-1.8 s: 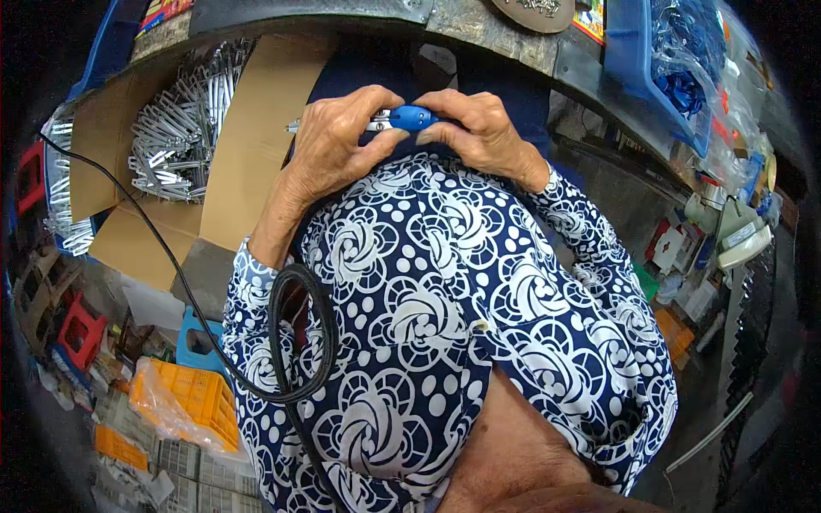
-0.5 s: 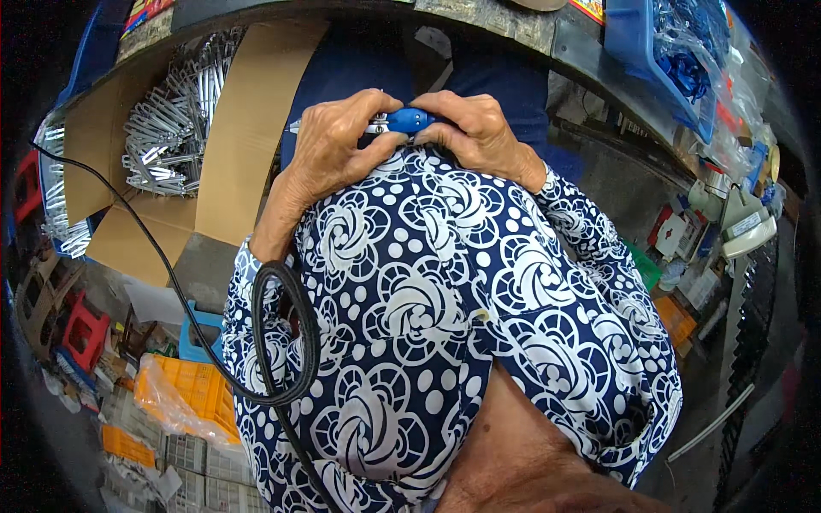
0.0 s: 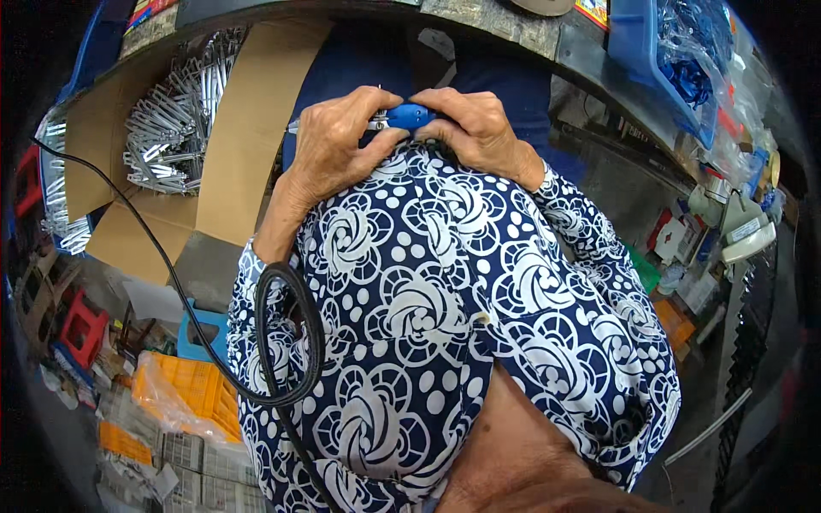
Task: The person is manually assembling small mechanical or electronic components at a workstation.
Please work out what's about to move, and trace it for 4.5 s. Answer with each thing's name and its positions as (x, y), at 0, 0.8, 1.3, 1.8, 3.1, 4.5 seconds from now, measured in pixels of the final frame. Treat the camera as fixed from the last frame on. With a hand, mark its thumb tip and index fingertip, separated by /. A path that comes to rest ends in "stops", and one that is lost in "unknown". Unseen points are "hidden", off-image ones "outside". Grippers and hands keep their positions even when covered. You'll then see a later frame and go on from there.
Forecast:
blue plastic compass head: (408, 117) (407, 98) (408, 118) (405, 134) (402, 135) (401, 153)
silver metal compass legs: (375, 121) (372, 104) (376, 124) (375, 138) (372, 141) hidden
left hand: (403, 129)/(395, 108) (395, 113)/(389, 87) (399, 130)/(390, 109) (393, 146)/(388, 126) (393, 148)/(388, 126) unknown
right hand: (417, 133)/(414, 105) (412, 119)/(405, 83) (412, 136)/(409, 104) (408, 153)/(401, 125) (406, 152)/(403, 123) (404, 170)/(403, 147)

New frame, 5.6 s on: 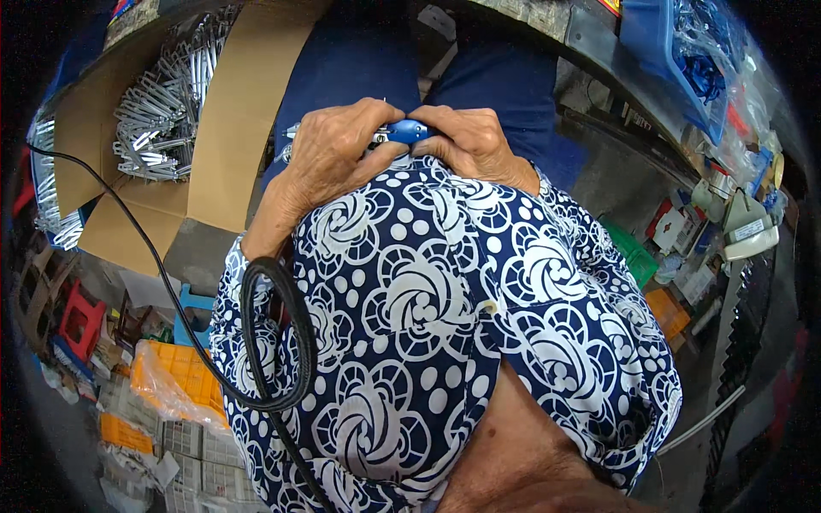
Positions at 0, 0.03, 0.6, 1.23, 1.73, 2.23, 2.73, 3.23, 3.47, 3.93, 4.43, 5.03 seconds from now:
blue plastic compass head: (408, 131) (408, 132) (434, 135) (420, 126) (422, 122) (424, 124) (419, 130) (417, 129) (412, 124) (405, 128) stops
silver metal compass legs: (377, 133) (378, 135) (392, 137) (386, 127) (387, 123) (392, 125) (388, 133) (390, 133) (386, 128) (379, 133) stops
left hand: (398, 144)/(392, 120) (399, 145)/(393, 121) (405, 149)/(401, 126) (404, 139)/(399, 115) (402, 136)/(399, 113) (412, 136)/(408, 113) (410, 143)/(405, 122) (407, 143)/(401, 120) (406, 136)/(397, 115) (396, 138)/(388, 119) (393, 143)/(385, 121) (400, 142)/(394, 119)
right hand: (412, 146)/(413, 120) (412, 147)/(413, 122) (433, 157)/(432, 128) (422, 145)/(423, 118) (423, 145)/(423, 116) (427, 142)/(425, 115) (423, 148)/(421, 123) (418, 149)/(414, 122) (414, 142)/(412, 114) (413, 146)/(403, 119) (411, 149)/(406, 120) (416, 146)/(414, 122)

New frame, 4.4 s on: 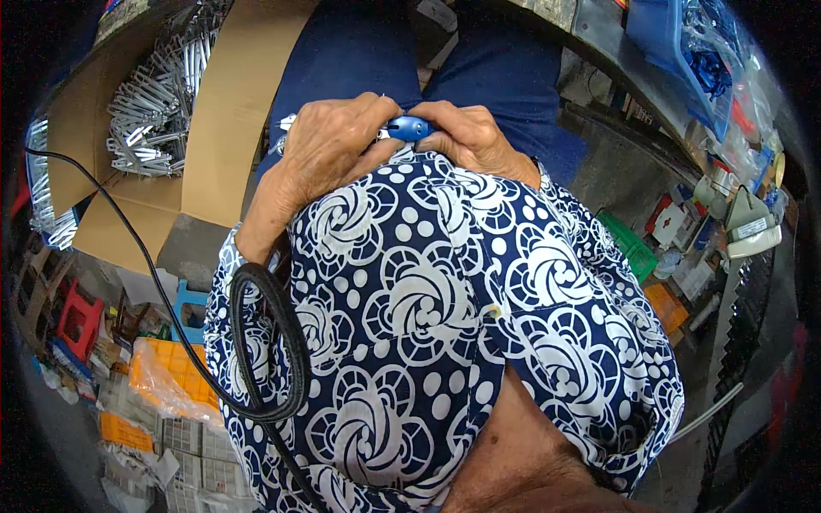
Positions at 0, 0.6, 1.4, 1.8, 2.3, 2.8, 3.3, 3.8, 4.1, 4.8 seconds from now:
silver metal compass legs: (380, 132) (382, 131) (378, 140) (380, 135) (382, 136) (372, 133) (360, 132) (363, 131) (370, 130) (391, 126)
left hand: (397, 141)/(388, 119) (403, 140)/(397, 116) (398, 150)/(394, 128) (399, 146)/(397, 122) (400, 147)/(398, 123) (387, 148)/(382, 126) (368, 142)/(362, 122) (378, 141)/(373, 120) unknown
right hand: (415, 149)/(410, 118) (420, 145)/(419, 119) (417, 152)/(413, 130) (419, 149)/(417, 125) (422, 149)/(418, 125) (416, 153)/(414, 127) (412, 145)/(410, 123) (411, 145)/(407, 126) (412, 143)/(408, 124) (430, 140)/(421, 119)

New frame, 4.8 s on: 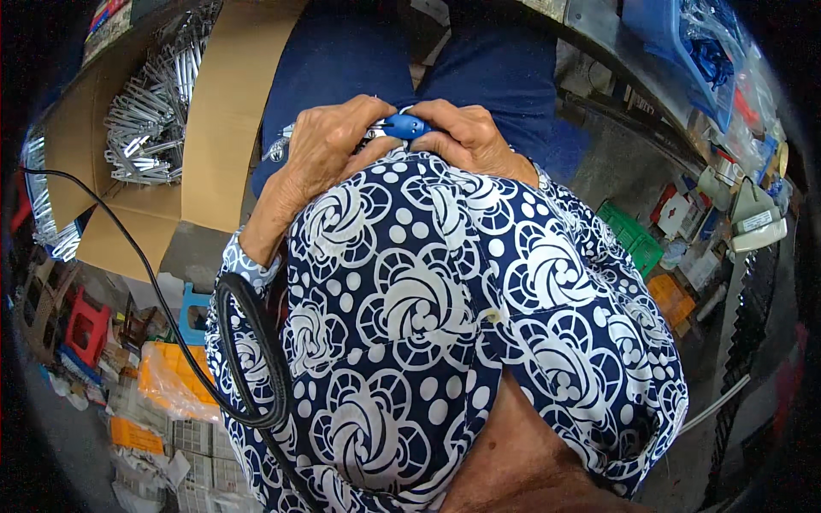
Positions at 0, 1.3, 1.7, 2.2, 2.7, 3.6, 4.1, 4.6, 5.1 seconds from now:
blue plastic compass head: (405, 127) (404, 134) (398, 136) (394, 117) (400, 108) (406, 128) (418, 120) (420, 112) (417, 112)
silver metal compass legs: (373, 130) (374, 138) (369, 140) (366, 122) (371, 113) (381, 132) (393, 125) (396, 115) (391, 113)
left hand: (394, 141)/(389, 115) (394, 147)/(387, 124) (391, 150)/(383, 127) (387, 131)/(378, 105) (394, 123)/(388, 95) (402, 140)/(392, 120) (411, 132)/(404, 112) (415, 123)/(407, 104) (410, 123)/(402, 101)
right hand: (415, 142)/(405, 120) (410, 150)/(402, 125) (407, 153)/(399, 128) (401, 134)/(397, 109) (406, 128)/(403, 95) (412, 146)/(409, 121) (421, 139)/(417, 110) (424, 129)/(423, 101) (424, 128)/(421, 99)

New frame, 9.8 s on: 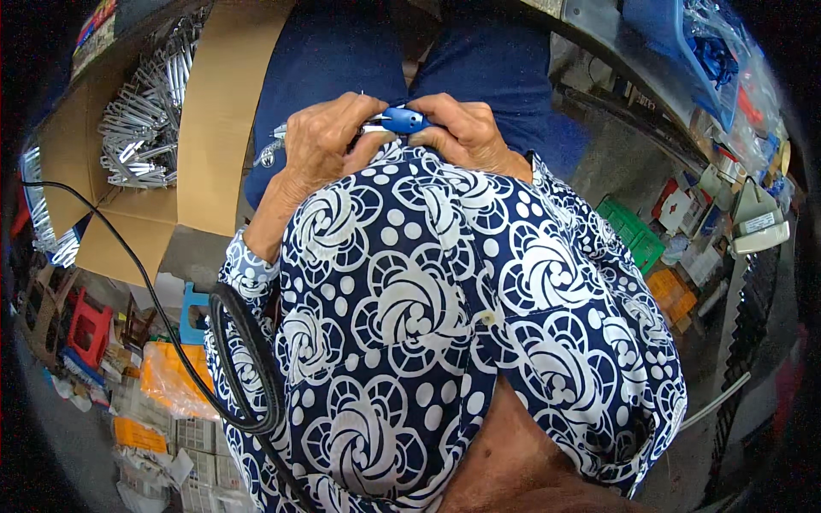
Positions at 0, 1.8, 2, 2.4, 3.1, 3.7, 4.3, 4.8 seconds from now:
blue plastic compass head: (403, 121) (401, 125) (396, 132) (394, 140) (405, 106) (411, 100) (411, 94) (429, 96)
silver metal compass legs: (371, 126) (371, 129) (367, 135) (364, 143) (350, 122) (366, 103) (376, 97) (397, 96)
left hand: (391, 131)/(382, 112) (394, 136)/(383, 118) (390, 143)/(378, 124) (387, 153)/(376, 133) (370, 133)/(355, 112) (386, 114)/(369, 95) (398, 106)/(386, 86) (413, 108)/(405, 88)
right hand: (411, 138)/(414, 111) (409, 140)/(405, 116) (405, 145)/(400, 122) (403, 153)/(400, 132) (410, 124)/(412, 95) (417, 118)/(415, 89) (424, 106)/(416, 81) (431, 112)/(428, 85)

